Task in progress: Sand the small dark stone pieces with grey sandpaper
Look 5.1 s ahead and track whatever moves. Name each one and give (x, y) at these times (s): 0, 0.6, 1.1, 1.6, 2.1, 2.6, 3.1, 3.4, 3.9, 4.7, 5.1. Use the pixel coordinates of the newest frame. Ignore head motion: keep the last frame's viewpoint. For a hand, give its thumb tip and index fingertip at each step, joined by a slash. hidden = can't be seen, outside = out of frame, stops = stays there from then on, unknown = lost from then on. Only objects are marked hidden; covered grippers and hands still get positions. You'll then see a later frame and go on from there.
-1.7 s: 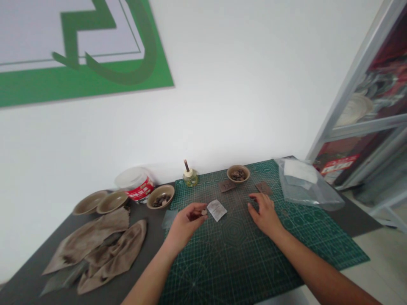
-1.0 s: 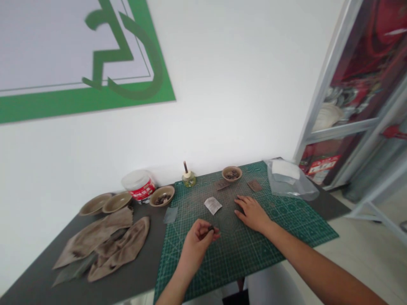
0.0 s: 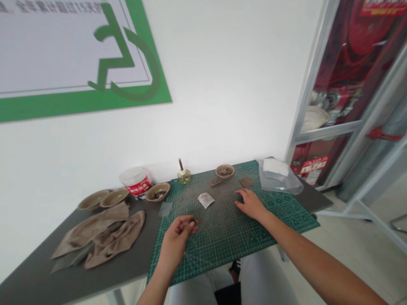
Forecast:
small dark stone piece: (193, 223) (187, 219) (202, 213) (204, 212) (195, 211) (205, 206) (205, 210) (205, 209) (202, 210) (198, 210) hidden
brown-stained sandpaper square: (247, 181) (247, 181) (247, 181) (245, 179) (240, 193) (232, 186) (235, 192) (226, 195) hidden hidden hidden
dark sandpaper piece with grey back: (216, 181) (216, 181) (216, 181) (216, 181) (216, 181) (216, 181) (216, 181) (216, 181) (214, 183) (225, 206) (231, 194)
left hand: (194, 223)/(193, 218) (189, 220)/(187, 217) (203, 215)/(205, 214) (205, 214)/(208, 213) (202, 211)/(203, 210) (206, 209)/(209, 207) (205, 212)/(208, 211) (205, 212)/(210, 211) (206, 213)/(209, 213) (198, 213)/(201, 212) (177, 227)/(178, 226)
right hand: (236, 202)/(235, 193) (201, 205)/(202, 200) (233, 193)/(236, 184) (245, 180)/(245, 176) (240, 196)/(240, 195) (230, 184)/(234, 180) (232, 191)/(232, 191) (224, 196)/(220, 192) (215, 186)/(215, 185) (221, 205)/(221, 203) (204, 209)/(202, 204)

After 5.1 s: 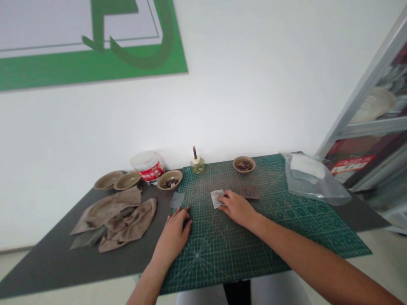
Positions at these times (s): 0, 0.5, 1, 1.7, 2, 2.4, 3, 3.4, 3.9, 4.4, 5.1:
small dark stone piece: hidden hidden hidden hidden (197, 197) (207, 192) (221, 187) (224, 184) (221, 183) (221, 186) (220, 187)
pale grey sandpaper square: (217, 198) (218, 192) (213, 192) (206, 185) (206, 185) (206, 185) (206, 185) (206, 185) hidden hidden hidden
dark sandpaper piece with grey back: (252, 192) (252, 192) (252, 192) (251, 187) (249, 189) (251, 193) (238, 180) (233, 182) (231, 179) (229, 184) (228, 186)
left hand: (190, 222)/(191, 222) (188, 214)/(190, 214) (184, 210)/(186, 208) (184, 203)/(182, 202) (198, 201)/(198, 198) (220, 209)/(222, 209) (224, 189)/(223, 187) (225, 187)/(224, 184) (222, 187)/(220, 186) (224, 190)/(221, 186) (223, 192)/(218, 184)
right hand: (220, 208)/(218, 200) (204, 221)/(201, 210) (216, 199)/(217, 198) (235, 195)/(235, 192) (248, 184)/(248, 180) (253, 199)/(254, 190) (235, 182)/(238, 178) (231, 181)/(233, 181) (226, 184)/(226, 182) (227, 188)/(223, 187) (225, 190)/(222, 190)

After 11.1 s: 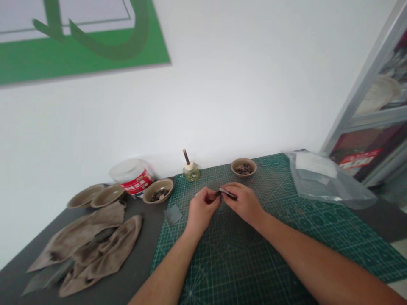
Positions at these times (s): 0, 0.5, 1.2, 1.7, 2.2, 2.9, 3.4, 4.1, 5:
dark sandpaper piece with grey back: (227, 193) (217, 195) (224, 194) (225, 196) (220, 195) (223, 192) (225, 195) (220, 196) (239, 234)
left hand: (220, 198)/(217, 200) (217, 200)/(215, 201) (219, 197)/(215, 198) (220, 198)/(217, 200) (221, 197)/(217, 201) (221, 197)/(216, 197) (221, 198)/(215, 203) (221, 199)/(215, 203) (226, 205)/(224, 200)
right hand: (225, 195)/(219, 191) (226, 200)/(212, 189) (228, 198)/(217, 188) (224, 199)/(215, 188) (224, 199)/(214, 189) (227, 195)/(219, 184) (226, 197)/(218, 189) (226, 199)/(216, 191) (240, 225)/(237, 203)

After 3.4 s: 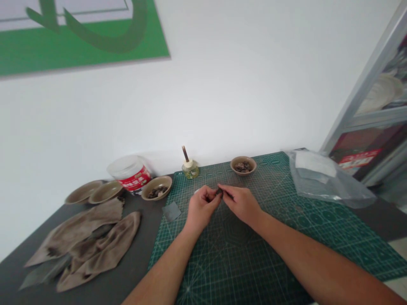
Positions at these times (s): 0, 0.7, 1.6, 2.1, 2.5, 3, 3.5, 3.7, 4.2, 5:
small dark stone piece: (219, 192) hidden (220, 197) (226, 224) hidden hidden hidden hidden hidden hidden
dark sandpaper piece with grey back: (225, 192) (219, 193) (237, 232) (239, 235) (236, 233) stops
left hand: (220, 196)/(214, 201) (220, 197)/(214, 201) (225, 203)/(222, 197) (230, 231)/(230, 227) (233, 242)/(239, 231) (230, 237)/(238, 230) stops
right hand: (225, 195)/(217, 187) (225, 197)/(215, 188) (239, 223)/(236, 201) (244, 229)/(239, 221) (244, 235)/(236, 230) (244, 239)/(243, 240) (242, 239)/(242, 240) (240, 239)/(241, 242) (239, 240)/(240, 242) (240, 243)/(241, 246)

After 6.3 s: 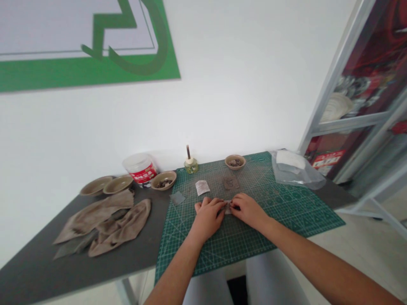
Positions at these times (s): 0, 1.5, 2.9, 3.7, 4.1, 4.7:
dark sandpaper piece with grey back: (228, 208) (229, 208) (224, 208) (232, 196) (231, 207) (233, 192)
left hand: (225, 211)/(229, 205) (224, 211)/(229, 205) (223, 213)/(225, 209) (213, 203)/(215, 199) stops
right hand: (233, 210)/(234, 213) (234, 213)/(235, 215) (225, 208)/(226, 203) (234, 204)/(231, 197) (226, 207)/(228, 201) (231, 196)/(230, 195)

